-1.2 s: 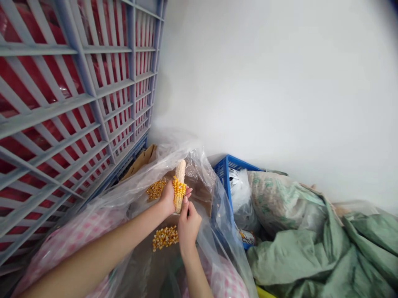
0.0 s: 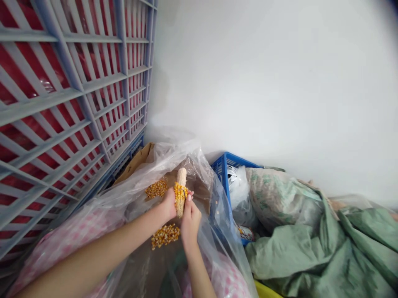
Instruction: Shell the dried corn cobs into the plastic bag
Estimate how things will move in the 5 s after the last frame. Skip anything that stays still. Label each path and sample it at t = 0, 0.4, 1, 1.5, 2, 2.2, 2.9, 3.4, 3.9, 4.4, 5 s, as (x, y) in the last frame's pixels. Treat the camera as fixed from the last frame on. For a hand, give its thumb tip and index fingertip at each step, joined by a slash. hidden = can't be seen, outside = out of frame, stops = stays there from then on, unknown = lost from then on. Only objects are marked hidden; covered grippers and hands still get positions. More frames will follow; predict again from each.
partly shelled dried corn cob: (180, 192) (179, 187) (183, 187) (179, 180) (185, 181) (185, 181) (192, 186) (184, 182) (182, 186) (187, 189) (189, 185)
small green-handled prying tool: hidden hidden hidden hidden (198, 206) (197, 205) (194, 209) (194, 205) (194, 200) (194, 196) (201, 208)
left hand: (181, 188)/(187, 187) (173, 179)/(182, 182) (182, 175)/(185, 182) (192, 176)/(183, 175) (185, 170)/(186, 176) (188, 172)/(188, 179) (190, 184)/(189, 192) (181, 175)/(184, 182) (190, 175)/(187, 181) (189, 174)/(190, 184) (186, 175)/(189, 182)
right hand: (189, 198)/(180, 210) (188, 198)/(183, 210) (192, 198)/(189, 207) (192, 198)/(188, 209) (193, 196)/(188, 205) (193, 196)/(188, 204) (193, 202)/(188, 210) (187, 197)/(183, 205) (198, 195)/(194, 208) (194, 194)/(190, 206) (196, 200)/(196, 212)

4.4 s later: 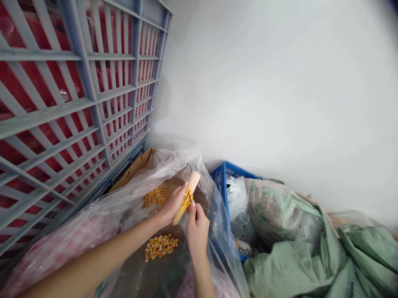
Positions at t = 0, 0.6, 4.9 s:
small green-handled prying tool: (193, 205) (199, 218) hidden

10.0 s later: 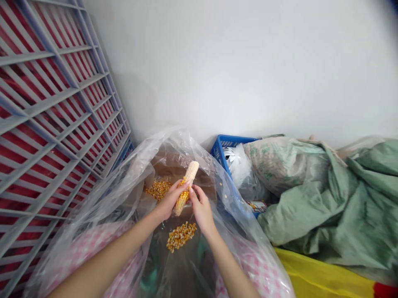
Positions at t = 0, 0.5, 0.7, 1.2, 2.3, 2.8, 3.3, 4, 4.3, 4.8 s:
partly shelled dried corn cob: (186, 188) (192, 196) (195, 202) (194, 204) (203, 207) (208, 207) (212, 207) (208, 208) (207, 209) (203, 209)
left hand: (190, 183)/(189, 183) (194, 192)/(195, 193) (197, 197)/(198, 200) (198, 196)/(197, 201) (183, 182)/(207, 198) (186, 181)/(202, 196) (160, 164)/(183, 160) (157, 161)/(180, 157) (158, 163)/(178, 161) (178, 174)/(183, 174)
right hand: (190, 189)/(188, 186) (209, 181)/(205, 186) (209, 181)/(205, 184) (205, 182)/(203, 183) (217, 179)/(206, 185) unknown

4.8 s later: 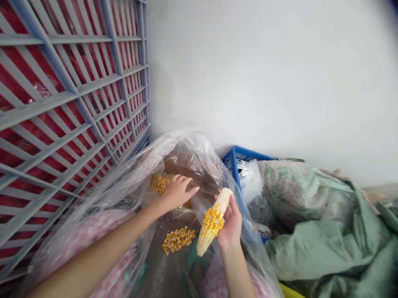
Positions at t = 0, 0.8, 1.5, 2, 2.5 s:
left hand: (196, 179)/(199, 179) (215, 203)/(206, 218) (212, 210)/(202, 223) (211, 205)/(201, 222) (211, 213)/(200, 226)
right hand: (231, 196)/(223, 192) (225, 193)/(215, 193) (223, 194)/(214, 193) (219, 193)/(209, 196) (222, 194)/(214, 194)

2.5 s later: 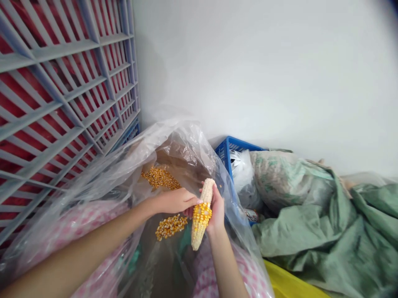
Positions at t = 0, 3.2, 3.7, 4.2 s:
left hand: (202, 201)/(191, 214) (201, 192)/(192, 211) (202, 193)/(192, 209) (207, 203)/(193, 211)

